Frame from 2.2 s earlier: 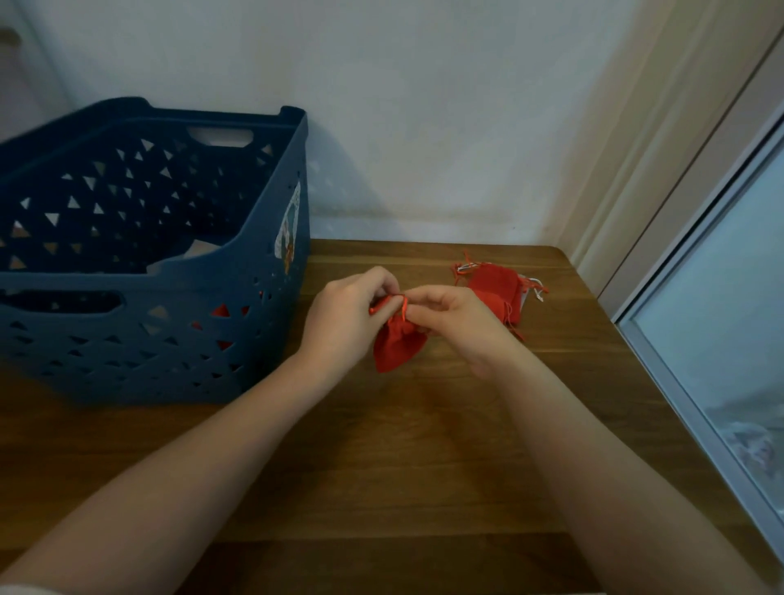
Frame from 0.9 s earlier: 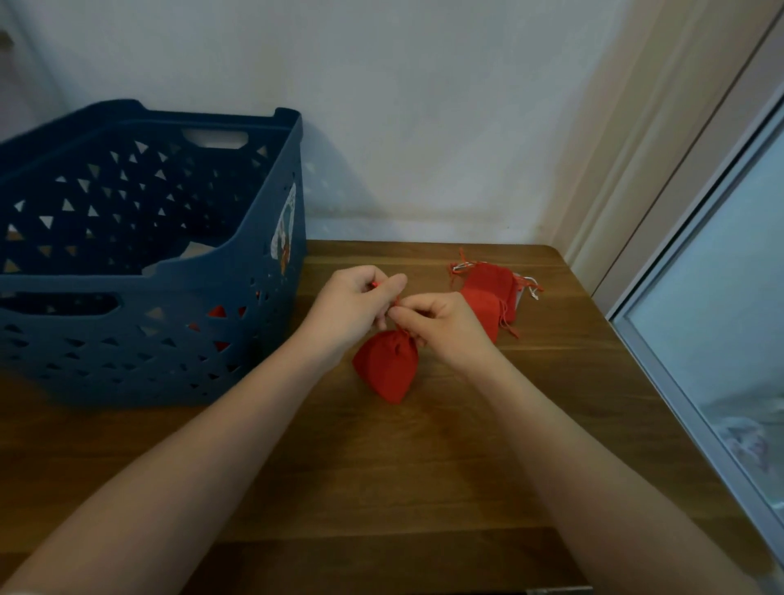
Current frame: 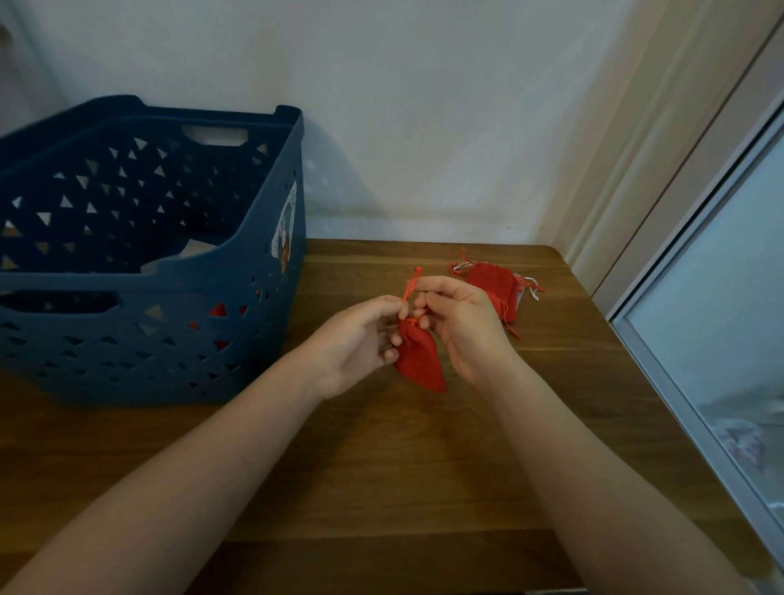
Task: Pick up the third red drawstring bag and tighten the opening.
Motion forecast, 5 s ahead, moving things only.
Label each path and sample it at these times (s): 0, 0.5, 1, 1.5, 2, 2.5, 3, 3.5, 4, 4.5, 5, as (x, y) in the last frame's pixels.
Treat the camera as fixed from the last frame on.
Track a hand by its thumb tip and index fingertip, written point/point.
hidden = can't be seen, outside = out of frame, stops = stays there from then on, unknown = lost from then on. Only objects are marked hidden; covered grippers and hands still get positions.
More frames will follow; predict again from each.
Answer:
red drawstring bag: (419, 356) (412, 349) (418, 377) (408, 350) (405, 352) (401, 344) (406, 337) (400, 322) (385, 287) (197, 138) hidden
left hand: (409, 305)/(408, 320) (390, 291)/(399, 313) (405, 313)/(408, 347) (395, 304)/(405, 332) (401, 315)/(406, 317) (398, 308)/(403, 296) (392, 302)/(391, 313) (389, 314)/(381, 327) (383, 251)/(380, 267) (272, 138)/(290, 133) (356, 212)/(356, 225)
right hand: (425, 299)/(409, 287) (420, 289)/(408, 277) (391, 294)/(382, 287) (390, 322)/(383, 305) (408, 311)/(399, 310) (406, 308)/(397, 318) (407, 314)/(404, 302) (420, 326)/(426, 304) (397, 292)/(387, 276) (270, 144)/(252, 131) (383, 258)/(375, 252)

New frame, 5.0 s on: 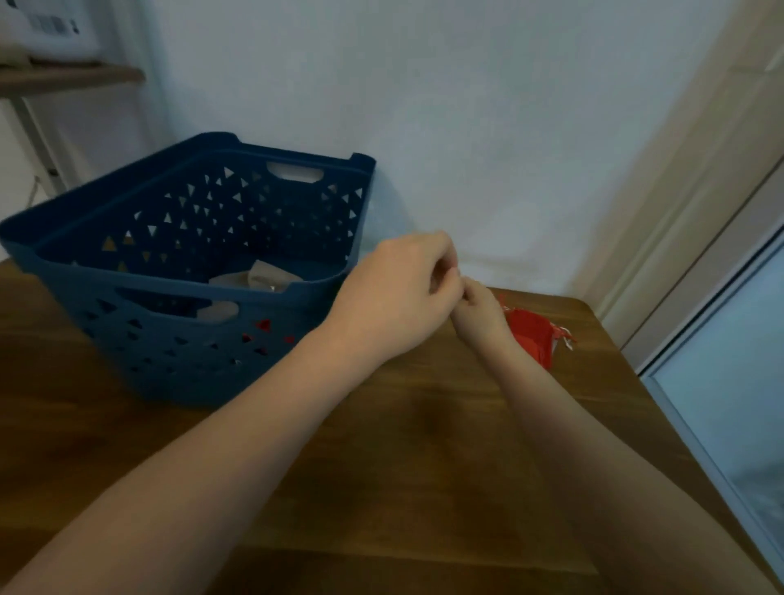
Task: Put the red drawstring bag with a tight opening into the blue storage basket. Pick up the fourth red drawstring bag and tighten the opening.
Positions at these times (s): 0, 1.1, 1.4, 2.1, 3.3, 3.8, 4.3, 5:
red drawstring bag: hidden (476, 354) (457, 355) (472, 372) (445, 386) (470, 384) (453, 385) (445, 377)
left hand: (457, 258)/(454, 268) (471, 351)/(477, 296) (468, 354)/(458, 344) (432, 326)/(427, 357) (446, 299)/(451, 313) (460, 339)/(471, 359) (452, 338)/(452, 360) (435, 327)/(438, 356)
right hand: (442, 296)/(434, 290) (473, 356)/(470, 347) (460, 342)/(457, 339) (474, 338)/(488, 365) (445, 335)/(439, 347) (465, 322)/(453, 332) (471, 299)/(459, 321) (441, 360)/(426, 356)

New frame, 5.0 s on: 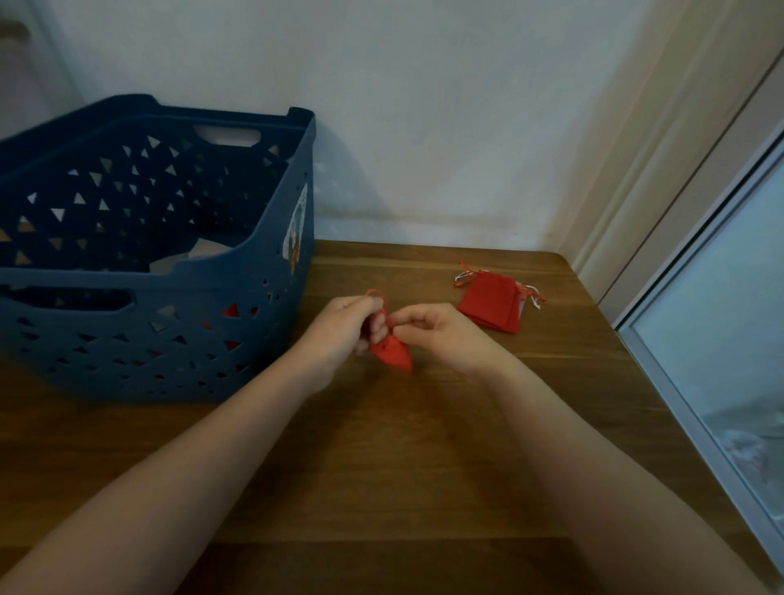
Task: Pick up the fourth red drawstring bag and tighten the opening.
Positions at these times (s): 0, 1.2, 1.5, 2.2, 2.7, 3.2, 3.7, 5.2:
red drawstring bag: (391, 350) (410, 343) (403, 367) (398, 351) (368, 363) (375, 358) (398, 360) (400, 332)
left hand: (382, 296)/(384, 328) (397, 321)/(409, 329) (395, 324)/(401, 332) (383, 308)/(389, 311) (390, 309)/(400, 301) (386, 301)/(399, 294) (395, 304)/(408, 314) (377, 291)/(397, 305)
right hand: (392, 331)/(377, 328) (395, 324)/(392, 325) (391, 339)/(388, 333) (398, 312)/(396, 316) (385, 322)/(382, 307) (397, 302)/(394, 314) (416, 301)/(418, 314) (388, 317)/(383, 312)

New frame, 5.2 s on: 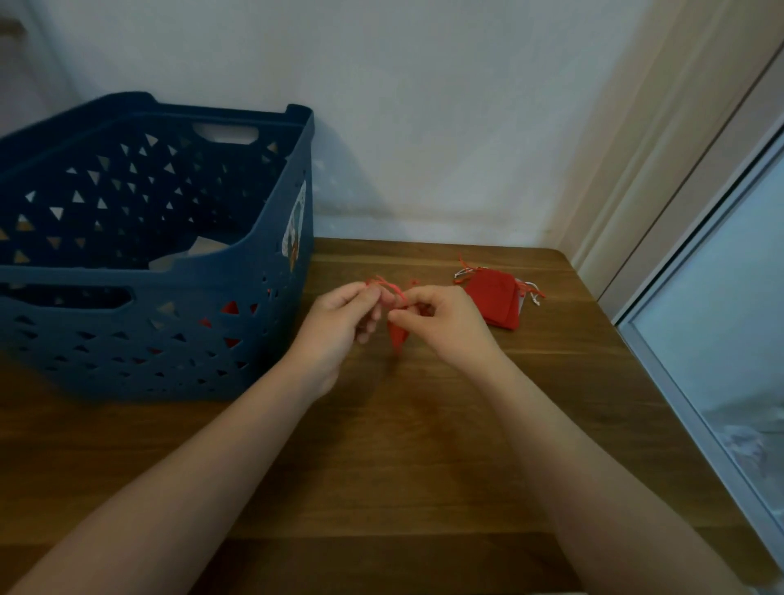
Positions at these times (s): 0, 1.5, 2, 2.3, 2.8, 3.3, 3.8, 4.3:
red drawstring bag: (399, 329) (413, 354) (421, 374) (413, 369) (406, 355) (407, 341) (392, 327) (394, 330)
left hand: (377, 288)/(397, 301) (395, 306)/(395, 319) (411, 323)/(410, 352) (401, 312)/(406, 344) (382, 307)/(386, 330) (390, 309)/(397, 327) (396, 320)/(404, 319) (396, 319)/(397, 317)
right hand: (388, 313)/(383, 308) (415, 295)/(395, 286) (398, 276)/(382, 256) (383, 286)/(396, 237) (388, 320)/(388, 319) (390, 313)/(380, 301) (398, 330)/(393, 312) (392, 314)/(396, 317)

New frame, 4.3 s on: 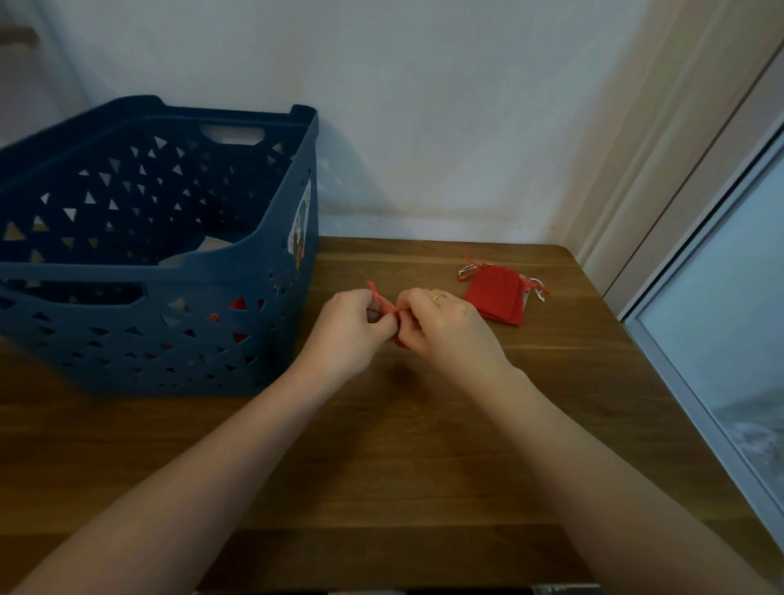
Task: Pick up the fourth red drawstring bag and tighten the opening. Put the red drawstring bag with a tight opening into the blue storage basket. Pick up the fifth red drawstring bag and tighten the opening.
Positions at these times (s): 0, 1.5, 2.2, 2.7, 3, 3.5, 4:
red drawstring bag: (398, 325) (410, 337) (323, 233) (241, 134) (259, 222) hidden hidden
left hand: (400, 314)/(401, 313) (385, 297)/(389, 313) (344, 154)/(342, 180) (265, 165)/(265, 186) (210, 174)/(215, 179) (409, 251)/(407, 254) (427, 279)/(436, 266)
right hand: (396, 310)/(401, 313) (432, 299)/(434, 280) (316, 170)/(301, 166) (242, 170)/(216, 156) (282, 170)/(251, 162) (499, 280)/(499, 266) (496, 280)/(502, 273)

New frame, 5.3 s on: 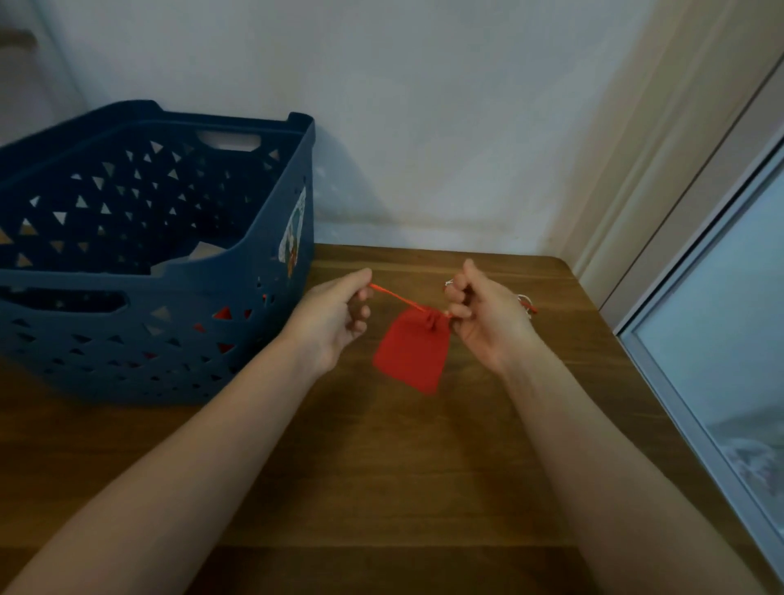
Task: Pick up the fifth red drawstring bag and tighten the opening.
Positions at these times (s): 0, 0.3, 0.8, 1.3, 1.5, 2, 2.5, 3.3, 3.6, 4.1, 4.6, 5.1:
red drawstring bag: (414, 350) (412, 365) (389, 353) (404, 355) (404, 377) (412, 355) (413, 346) (389, 371) (379, 371) (382, 363) (368, 354) (378, 340)
left hand: (371, 271)/(368, 288) (397, 254)/(389, 289) (406, 288)/(417, 302) (400, 296)/(399, 323) (412, 305)/(417, 330) (394, 296)/(398, 336) (395, 311)/(404, 332) (390, 307)/(374, 314) (397, 306)/(378, 309) (392, 327)/(386, 322) (369, 311)/(353, 333) (380, 292)/(378, 323)
right hand: (462, 261)/(457, 281) (395, 303)/(395, 315) (407, 269)/(393, 281) (417, 281)/(391, 261) (394, 298)/(359, 271) (403, 300)/(405, 304) (394, 337)/(390, 295) (392, 309)/(383, 314) (393, 319)/(383, 314) (404, 328)/(408, 330) (435, 302)/(437, 327) (416, 302)/(400, 319)

